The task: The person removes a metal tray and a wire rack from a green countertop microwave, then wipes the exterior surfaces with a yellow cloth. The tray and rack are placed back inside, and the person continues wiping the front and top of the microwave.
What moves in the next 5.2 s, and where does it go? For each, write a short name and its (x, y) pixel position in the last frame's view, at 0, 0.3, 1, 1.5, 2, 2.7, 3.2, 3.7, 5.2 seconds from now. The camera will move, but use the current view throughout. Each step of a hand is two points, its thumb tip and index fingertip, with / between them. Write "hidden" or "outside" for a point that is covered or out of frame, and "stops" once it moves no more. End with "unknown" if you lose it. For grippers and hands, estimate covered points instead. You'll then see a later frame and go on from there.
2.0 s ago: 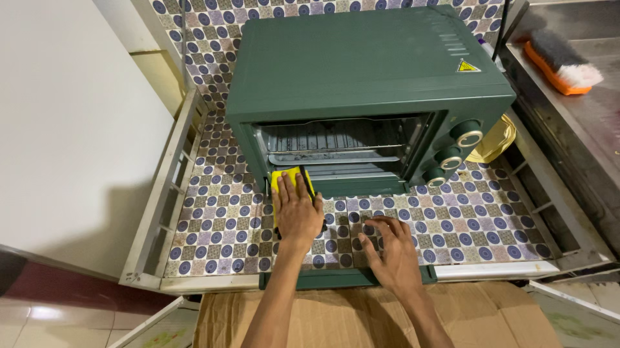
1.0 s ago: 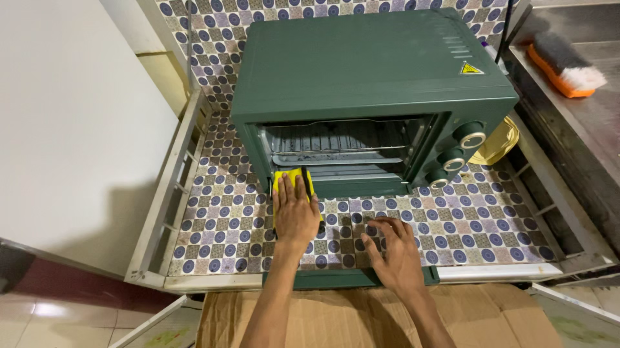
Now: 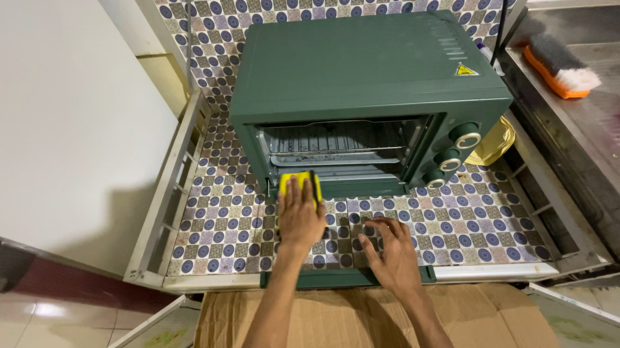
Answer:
yellow cloth with black trim: (300, 194) (291, 194) (310, 194) (291, 192) (330, 190) (303, 188) (344, 199) (344, 192) (384, 186)
left hand: (322, 198)/(305, 178) (314, 199)/(296, 177) (333, 201)/(320, 178) (314, 196)/(297, 174) (354, 197)/(343, 175) (323, 186)/(309, 172) (345, 181)/(343, 171) (307, 202)/(304, 186) (315, 214)/(309, 195)
right hand: (363, 238)/(372, 224) (364, 239)/(370, 224) (364, 239)/(371, 226) (373, 233)/(376, 221) (389, 225)/(396, 212) (388, 225)/(395, 212) (385, 220)/(393, 209) (323, 213)/(332, 182) (362, 193)/(374, 170)

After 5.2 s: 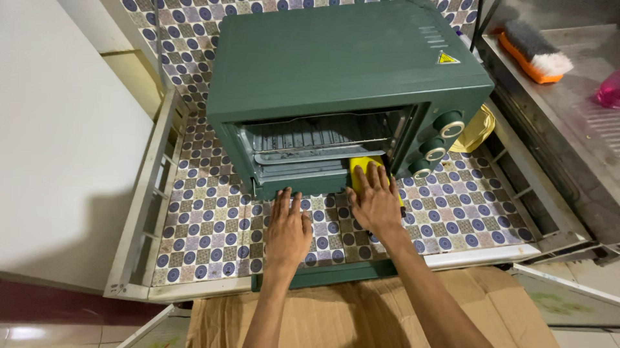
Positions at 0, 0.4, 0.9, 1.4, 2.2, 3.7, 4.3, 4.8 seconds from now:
yellow cloth with black trim: (371, 180) (332, 187) (371, 180) (343, 187) (384, 190) (358, 205) (376, 207) (375, 212)
right hand: (349, 188)/(360, 165) (322, 208)/(321, 183) (357, 193)/(362, 168) (330, 207)/(328, 182) (363, 206)/(374, 180) (341, 226)/(344, 199) (357, 224)/(367, 197) (354, 230)/(361, 202)

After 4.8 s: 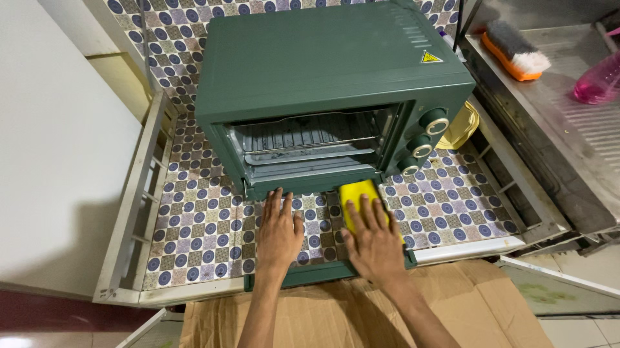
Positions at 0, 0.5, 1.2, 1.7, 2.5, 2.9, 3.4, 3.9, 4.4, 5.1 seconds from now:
yellow cloth with black trim: (364, 208) (334, 216) (357, 218) (341, 229) (377, 228) (352, 230) (389, 222) (346, 232) (343, 231) (353, 232)
left hand: (295, 213)/(287, 194) (294, 212)/(286, 193) (294, 212)/(286, 193) (295, 212)/(287, 192) (294, 211)/(287, 192) (294, 213)/(286, 193) (294, 214)/(287, 194) (294, 213)/(289, 196) (303, 222)/(303, 206) (304, 230)/(303, 214)
right hand: (344, 227)/(351, 198) (324, 244)/(324, 214) (335, 244)/(343, 211) (324, 258)/(328, 224) (353, 252)/(363, 220) (334, 259)/(339, 225) (368, 246)/(378, 214) (323, 257)/(333, 222) (328, 257)/(332, 225) (331, 254)/(339, 221)

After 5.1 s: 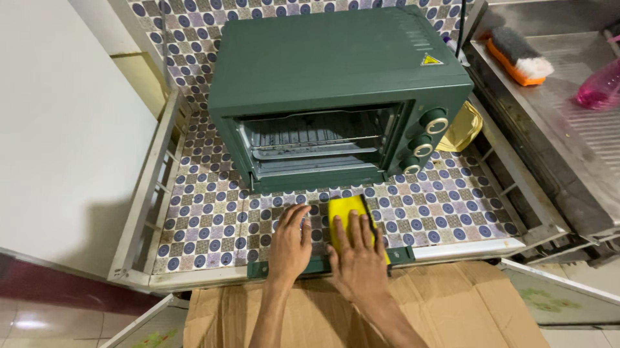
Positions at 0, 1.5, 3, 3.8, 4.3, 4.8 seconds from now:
yellow cloth with black trim: (353, 225) (267, 237) (265, 240) (288, 235) (286, 236) (254, 235)
left hand: (306, 221)/(306, 207) (303, 237)/(278, 214) (297, 242)/(278, 217) (320, 239)/(305, 213) (319, 241)/(299, 215) (283, 234)/(261, 210)
right hand: (331, 246)/(340, 215) (347, 223)/(349, 211) (346, 223)/(343, 213) (343, 226)/(344, 213) stops

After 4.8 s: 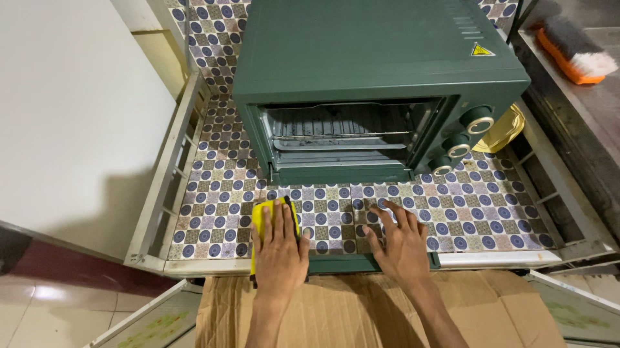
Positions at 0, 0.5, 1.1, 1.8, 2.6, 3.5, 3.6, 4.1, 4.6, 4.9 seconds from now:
yellow cloth with black trim: (274, 230) (338, 229) (282, 219) (316, 211) (281, 203) (334, 193) (323, 187) (294, 197) (282, 204) (258, 184)
left hand: (305, 231)/(283, 205) (368, 235)/(357, 205) (310, 220)/(295, 193) (348, 215)/(335, 188) (303, 208)/(289, 182) (359, 200)/(350, 175) (347, 191)/(338, 166) (319, 201)/(305, 176) (292, 213)/(282, 192) (269, 200)/(259, 175)
right hand: (368, 230)/(376, 208) (374, 231)/(376, 208) (376, 230)/(377, 209) (375, 230)/(376, 209) (377, 232)/(377, 209) (380, 232)/(379, 209) (380, 234)/(379, 209) stops

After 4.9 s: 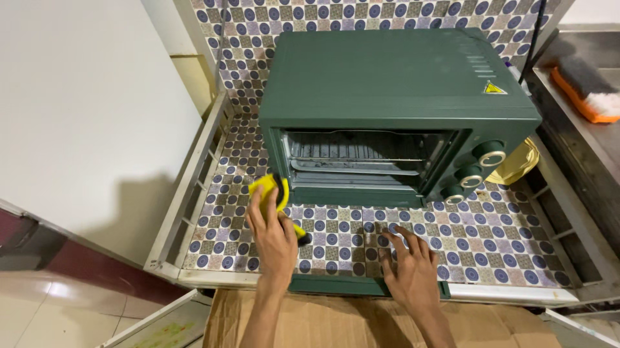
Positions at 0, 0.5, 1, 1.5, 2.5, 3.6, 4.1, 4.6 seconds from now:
yellow cloth with black trim: (274, 200) (275, 162) (282, 200) (282, 198) (280, 190) (272, 165) (281, 198) (269, 153)
left hand: (283, 216)/(276, 191) (285, 179)/(281, 155) (286, 209)/(284, 189) (286, 207)/(284, 186) (286, 204)/(284, 178) (277, 183)/(277, 154) (286, 211)/(283, 187) (276, 170)/(274, 142)
right hand: (386, 260)/(389, 234) (384, 258)/(388, 234) (384, 258)/(388, 235) (384, 256)/(387, 235) (350, 247)/(367, 228) (318, 225)/(335, 199) stops

